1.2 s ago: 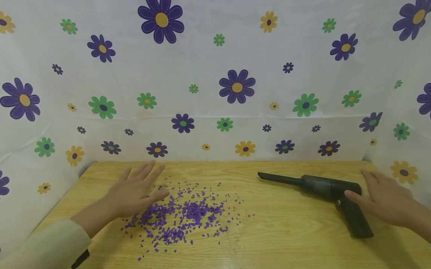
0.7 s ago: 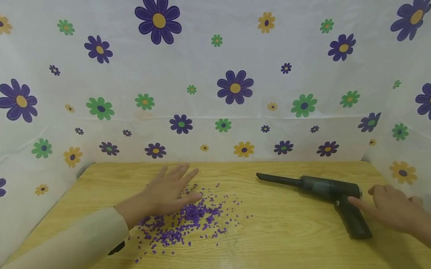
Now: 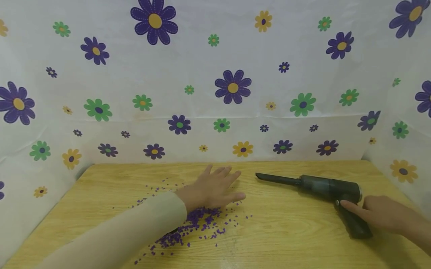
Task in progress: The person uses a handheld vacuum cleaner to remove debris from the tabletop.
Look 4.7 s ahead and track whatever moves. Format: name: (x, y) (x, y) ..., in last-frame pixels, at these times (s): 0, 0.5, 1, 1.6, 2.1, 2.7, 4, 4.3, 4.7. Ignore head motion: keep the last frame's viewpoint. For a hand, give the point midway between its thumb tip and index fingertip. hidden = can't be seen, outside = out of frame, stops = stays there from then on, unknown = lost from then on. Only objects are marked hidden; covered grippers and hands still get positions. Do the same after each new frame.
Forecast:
black handheld vacuum cleaner: (327, 188) (327, 189) (324, 188) (313, 171) (293, 175) (289, 168) (288, 162) (294, 164) (295, 167)
left hand: (234, 179) (257, 180) (251, 186) (237, 181) (219, 181) (217, 174) (222, 175) (228, 178) (229, 184)
right hand: (339, 206) (333, 208) (330, 208) (315, 190) (286, 189) (283, 184) (284, 178) (291, 179) (294, 181)

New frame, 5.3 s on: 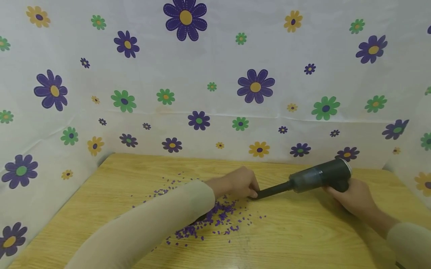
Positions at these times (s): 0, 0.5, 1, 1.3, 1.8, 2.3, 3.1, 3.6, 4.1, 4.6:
black handheld vacuum cleaner: (319, 176) (325, 181) (326, 185) (318, 182) (306, 172) (299, 167) (291, 170) (285, 171) (278, 170) (283, 171)
left hand: (249, 191) (253, 200) (254, 209) (248, 202) (239, 192) (234, 183) (226, 195) (221, 195) (214, 197) (218, 199)
right hand: (318, 189) (321, 192) (324, 196) (316, 192) (305, 184) (299, 179) (290, 181) (285, 181) (279, 180) (282, 181)

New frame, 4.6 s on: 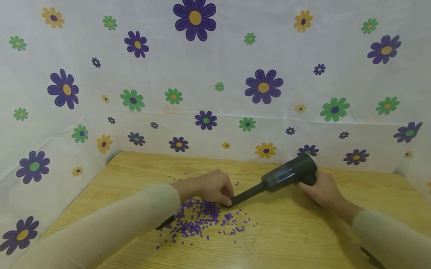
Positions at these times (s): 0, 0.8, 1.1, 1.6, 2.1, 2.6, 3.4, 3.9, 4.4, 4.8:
black handheld vacuum cleaner: (290, 173) (294, 179) (296, 183) (301, 181) (306, 174) (310, 175) (317, 183) (310, 184) (311, 191) (307, 189)
left hand: (224, 199) (228, 212) (231, 218) (235, 215) (240, 199) (243, 201) (250, 211) (241, 214) (235, 208) (232, 186)
right hand: (289, 182) (293, 186) (295, 188) (300, 188) (304, 185) (309, 186) (316, 190) (310, 193) (307, 193) (299, 200)

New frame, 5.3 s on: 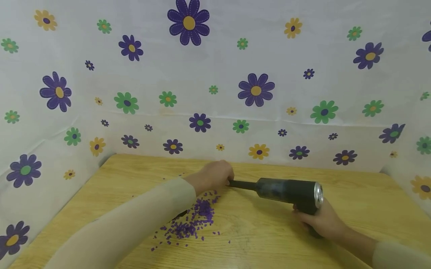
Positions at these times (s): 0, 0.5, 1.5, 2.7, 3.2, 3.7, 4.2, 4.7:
black handheld vacuum cleaner: (287, 191) (277, 185) (255, 179) (236, 170) (223, 170) (226, 172) (240, 173) (255, 175)
left hand: (223, 180) (216, 177) (197, 175) (185, 167) (172, 172) (172, 179) (183, 180) (193, 181)
right hand: (283, 205) (273, 198) (253, 191) (235, 183) (225, 182) (229, 185) (242, 186) (255, 188)

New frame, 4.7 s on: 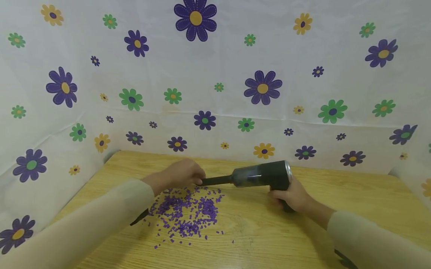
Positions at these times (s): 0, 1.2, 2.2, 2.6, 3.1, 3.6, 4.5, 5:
black handheld vacuum cleaner: (260, 175) (288, 184) (282, 189) (285, 191) (288, 198) (293, 209) (297, 206) (290, 198)
left hand: (197, 180) (218, 187) (211, 196) (212, 200) (212, 206) (212, 217) (214, 209) (213, 198)
right hand: (260, 187) (287, 197) (282, 201) (285, 203) (288, 209) unknown

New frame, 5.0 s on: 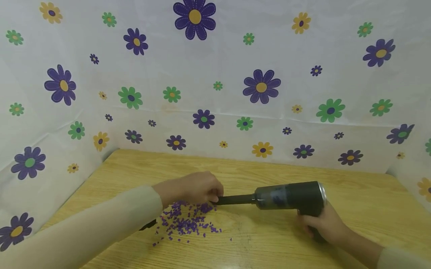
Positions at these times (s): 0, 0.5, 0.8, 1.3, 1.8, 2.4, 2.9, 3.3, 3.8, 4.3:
black handheld vacuum cleaner: (288, 197) (283, 188) (278, 183) (267, 175) (263, 173) (252, 177) (253, 177) (247, 177) (235, 178) (232, 180)
left hand: (212, 196) (213, 187) (210, 183) (204, 176) (199, 175) (188, 183) (187, 182) (183, 182) (171, 186) (169, 190)
right hand: (286, 210) (282, 202) (276, 197) (266, 190) (262, 187) (253, 189) (253, 189) (249, 189) (237, 191) (236, 192)

